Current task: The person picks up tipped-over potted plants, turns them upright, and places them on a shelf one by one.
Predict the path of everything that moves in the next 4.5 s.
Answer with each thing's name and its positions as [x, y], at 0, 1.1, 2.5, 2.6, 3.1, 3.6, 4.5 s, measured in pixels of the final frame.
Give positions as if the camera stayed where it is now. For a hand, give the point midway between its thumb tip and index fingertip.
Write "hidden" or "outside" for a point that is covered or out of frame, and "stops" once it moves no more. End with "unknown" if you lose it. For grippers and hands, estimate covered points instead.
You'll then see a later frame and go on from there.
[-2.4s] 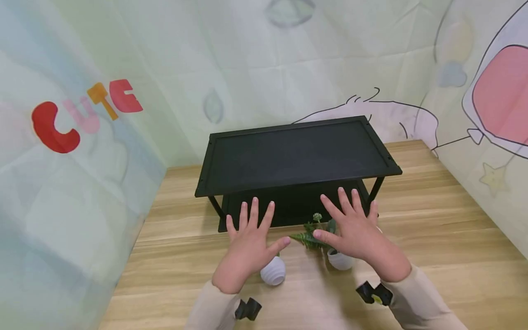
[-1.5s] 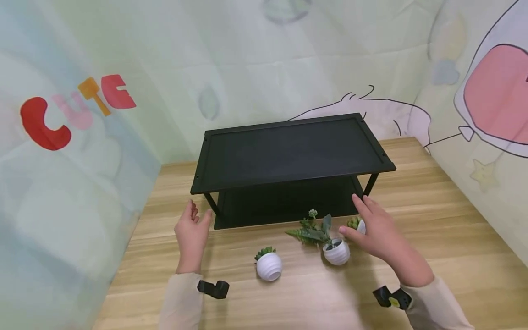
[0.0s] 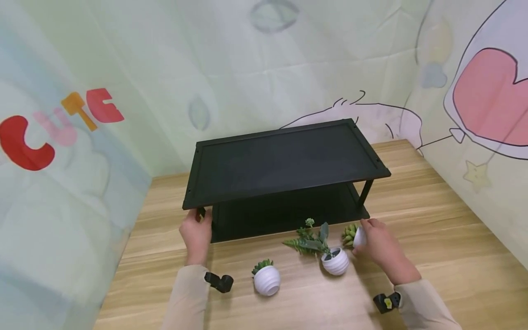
red-green succulent in white pot: [356, 237] [354, 235] [367, 239] [367, 240] [367, 241] [367, 242] [371, 224]
right hand: [346, 234] [346, 234] [357, 239] [357, 240] [358, 243] [359, 242] [361, 226]

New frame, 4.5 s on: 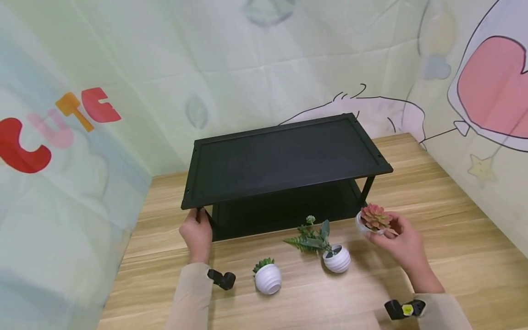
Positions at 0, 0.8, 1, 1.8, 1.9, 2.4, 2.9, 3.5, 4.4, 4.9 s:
red-green succulent in white pot: [373, 222] [368, 197] [367, 191] [363, 163] [363, 162] [362, 156] [360, 150] stops
right hand: [363, 223] [358, 201] [357, 195] [354, 168] [353, 166] [353, 159] [350, 153] [348, 153] [349, 152] [360, 151]

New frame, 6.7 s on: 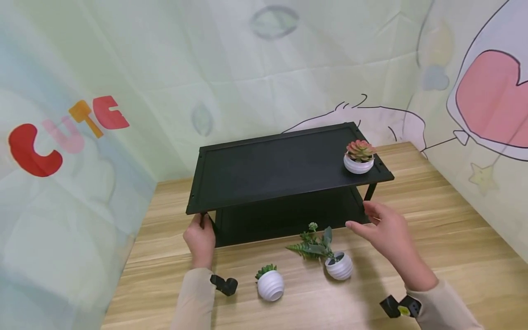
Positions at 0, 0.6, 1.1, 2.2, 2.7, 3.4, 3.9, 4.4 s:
right hand: [343, 211] [334, 231] [331, 244] [327, 258] [323, 265] stops

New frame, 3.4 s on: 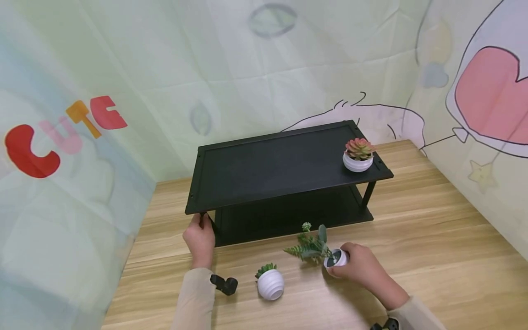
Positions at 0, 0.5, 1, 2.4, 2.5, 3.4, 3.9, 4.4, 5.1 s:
leafy fern plant in white pot: [327, 253] [326, 251] [326, 256] [326, 260] [326, 261] [326, 262] [328, 248] [326, 233] [319, 213]
right hand: [323, 262] [322, 259] [319, 263] [319, 267] [319, 267] [319, 268] [323, 255] [321, 240] [314, 223]

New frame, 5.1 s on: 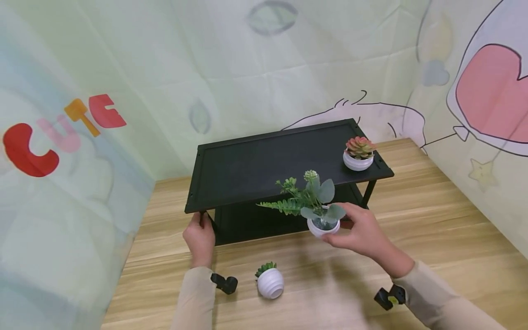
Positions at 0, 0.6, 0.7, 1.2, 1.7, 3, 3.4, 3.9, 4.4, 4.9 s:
leafy fern plant in white pot: [319, 213] [312, 192] [311, 191] [308, 179] [305, 166] [303, 157] stops
right hand: [314, 222] [308, 206] [307, 204] [302, 192] [299, 180] [296, 168] [296, 169] [304, 168] [297, 189] [282, 225]

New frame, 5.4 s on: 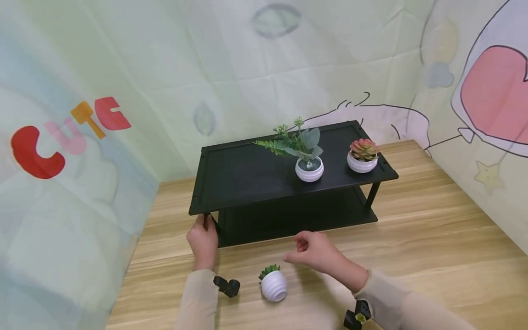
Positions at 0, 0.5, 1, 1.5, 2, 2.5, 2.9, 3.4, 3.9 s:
right hand: [279, 248] [270, 267] [268, 274] [267, 276] [266, 280] [265, 281] [264, 279] [263, 278] [267, 281]

